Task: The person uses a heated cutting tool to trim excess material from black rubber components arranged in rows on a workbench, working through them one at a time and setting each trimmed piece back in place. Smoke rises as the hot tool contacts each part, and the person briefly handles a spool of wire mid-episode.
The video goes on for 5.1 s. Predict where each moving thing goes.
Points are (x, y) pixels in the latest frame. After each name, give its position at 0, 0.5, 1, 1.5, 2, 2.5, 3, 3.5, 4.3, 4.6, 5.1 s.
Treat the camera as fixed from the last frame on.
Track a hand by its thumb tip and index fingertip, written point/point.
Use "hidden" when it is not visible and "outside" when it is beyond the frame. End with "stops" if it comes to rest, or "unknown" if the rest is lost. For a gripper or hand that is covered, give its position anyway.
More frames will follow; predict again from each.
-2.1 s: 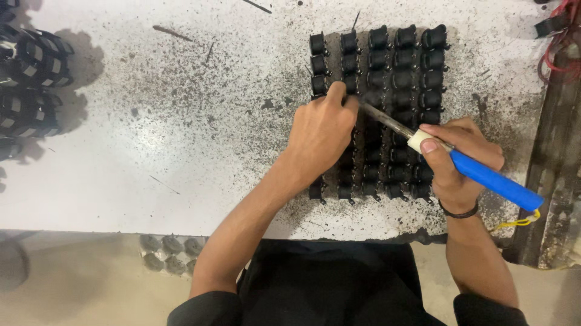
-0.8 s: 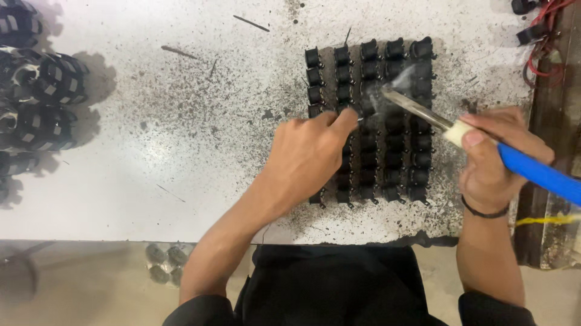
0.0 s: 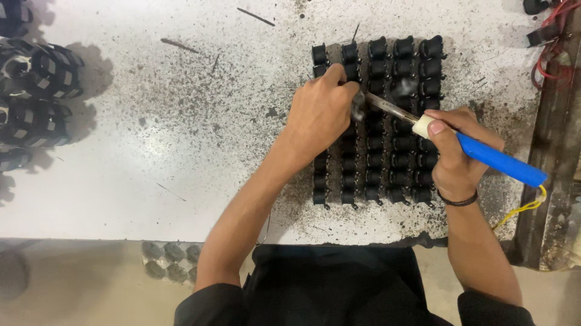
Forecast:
blue-handled soldering iron: (453, 138) (454, 143) (448, 144) (453, 142) (448, 140) (481, 98) (466, 98) (472, 91) (476, 96) (467, 94) (473, 120)
thin solder wire: (270, 222) (273, 224) (273, 223) (272, 221) (272, 222) (282, 198) (279, 209) (280, 211) stops
left hand: (342, 97)/(351, 91) (347, 105)/(352, 96) (341, 98)/(352, 88) (341, 96)/(347, 88) (343, 94)/(347, 87) (367, 19)/(391, 2) (359, 57)/(370, 48) (364, 51)/(369, 51) (361, 54)/(368, 52) (363, 50)/(365, 46) (358, 72)/(368, 60)
right hand: (434, 126)/(431, 118) (432, 128)/(431, 120) (428, 129)/(431, 118) (426, 128)/(427, 117) (431, 125)/(434, 114) (463, 83)/(458, 72) (447, 86)/(446, 74) (457, 79)/(448, 70) (454, 82)/(451, 70) (447, 82)/(446, 70) (450, 105)/(450, 96)

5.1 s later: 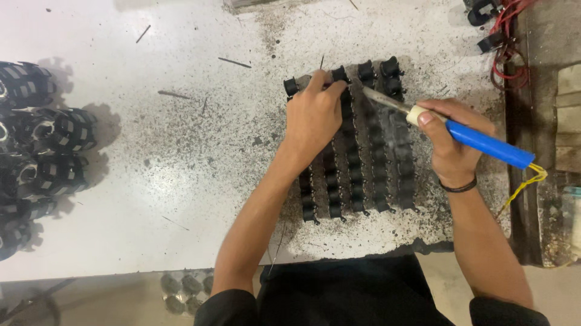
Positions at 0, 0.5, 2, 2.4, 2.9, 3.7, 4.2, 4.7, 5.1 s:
blue-handled soldering iron: (447, 126) (448, 121) (446, 119) (451, 150) (447, 140) (451, 139) (448, 143) (447, 140) (448, 167)
left hand: (335, 96)/(343, 84) (340, 94)/(345, 89) (343, 93)/(344, 88) (328, 101)/(340, 87) (340, 114)/(349, 105) (343, 117)/(349, 110) (342, 113)/(349, 110) (345, 105)/(346, 100) (338, 130)/(349, 119)
right hand: (423, 114)/(422, 106) (428, 108)/(423, 102) (424, 110)/(421, 104) (434, 135)/(432, 127) (429, 131)/(424, 124) (437, 127)/(426, 123) (434, 130)/(427, 123) (438, 127)/(434, 118) (427, 156)/(426, 146)

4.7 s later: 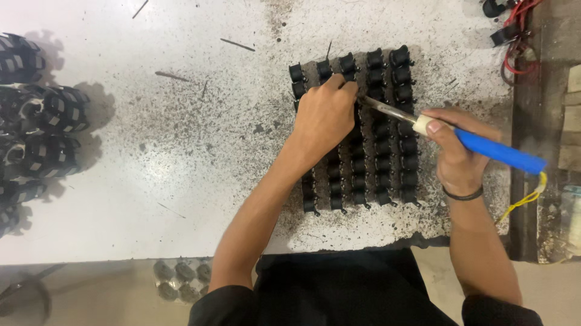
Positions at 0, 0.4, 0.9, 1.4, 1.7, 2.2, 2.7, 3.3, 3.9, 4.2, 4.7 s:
blue-handled soldering iron: (452, 134) (450, 162) (451, 154) (451, 159) (451, 159) (456, 179) (454, 171) (459, 175) (458, 176) (450, 180) (459, 200)
left hand: (350, 95)/(351, 89) (341, 121)/(353, 109) (346, 123)/(353, 116) (347, 122)/(354, 113) (347, 121)/(354, 113) (343, 136)/(350, 122) (347, 142)/(355, 131) (350, 141)/(357, 132) (351, 140)/(357, 128) (350, 139)/(354, 129) (348, 158)/(358, 144)
right hand: (443, 121)/(440, 112) (430, 150)/(429, 140) (438, 142)/(429, 136) (440, 146)/(433, 139) (435, 149)/(429, 139) (444, 166)/(440, 154) (439, 161)/(430, 155) (444, 165)/(437, 158) (440, 166)/(435, 155) (431, 171)/(430, 156) (442, 189)/(440, 176)

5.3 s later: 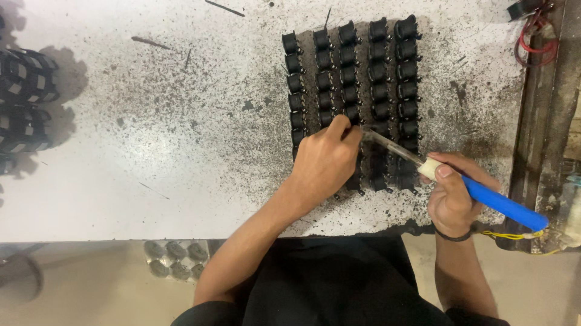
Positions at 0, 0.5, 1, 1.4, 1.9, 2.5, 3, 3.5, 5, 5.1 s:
blue-handled soldering iron: (457, 180) (457, 190) (432, 207) (450, 217) (455, 203) (447, 215) (436, 221) (445, 233) (447, 241) (474, 241)
left hand: (350, 143)/(357, 131) (347, 143)/(356, 131) (351, 141)/(355, 131) (343, 161)/(356, 145) (347, 164)/(357, 147) (347, 159)/(357, 147) (349, 158)/(354, 148) (342, 180)/(356, 163) (348, 172)/(352, 165) (342, 177)/(345, 168)
right hand: (444, 170)/(435, 162) (440, 182)/(436, 169) (415, 191)/(421, 175) (432, 204)/(433, 188) (445, 194)/(435, 183) (441, 203)/(437, 188) (426, 206)/(428, 191) (432, 221)/(432, 206) (430, 226)/(432, 209) (448, 230)/(445, 210)

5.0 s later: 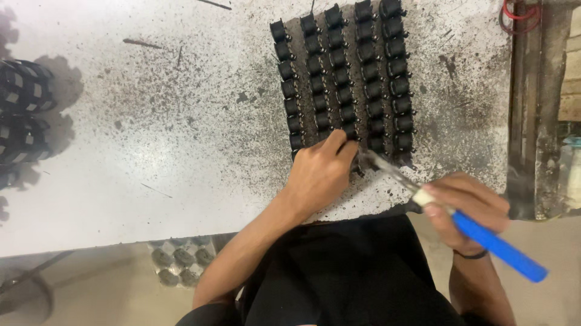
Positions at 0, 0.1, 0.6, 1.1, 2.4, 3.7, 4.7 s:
blue-handled soldering iron: (451, 216) (478, 213) (445, 226) (441, 235) (441, 220) (474, 227) (459, 233)
left hand: (347, 158)/(351, 150) (341, 163)/(344, 154) (342, 184)/(354, 165) (346, 179)/(355, 164) (338, 166)/(353, 143) (333, 178)/(352, 154) (356, 182)/(370, 163)
right hand: (433, 202)/(433, 186) (451, 205)/(446, 186) (434, 216)/(428, 201) (427, 221)/(425, 205) (420, 207)/(425, 190) (461, 216)/(456, 196) (446, 222)/(439, 205)

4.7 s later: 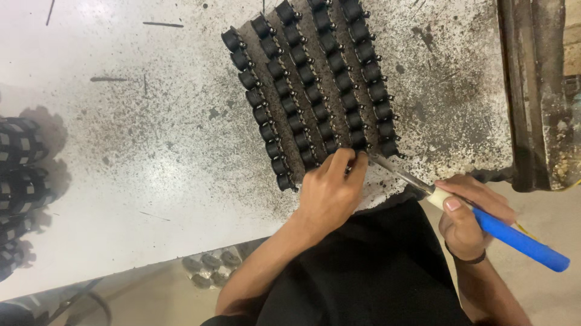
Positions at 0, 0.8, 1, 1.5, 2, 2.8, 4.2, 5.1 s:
blue-handled soldering iron: (468, 213) (465, 224) (470, 225) (458, 231) (467, 233) (460, 208) (407, 230) (473, 190)
left hand: (351, 175)/(361, 154) (352, 175)/(364, 153) (351, 174)/(362, 153) (355, 170)/(363, 154) (359, 179)/(364, 153) (319, 164)/(323, 144) (327, 165)/(333, 142) (350, 159)/(361, 138)
right hand: (452, 203)/(445, 185) (444, 208)/(441, 191) (450, 210)/(447, 189) (441, 213)/(441, 194) (436, 213)/(439, 198) (437, 198)/(437, 175) (383, 212)/(386, 194) (453, 175)/(447, 167)

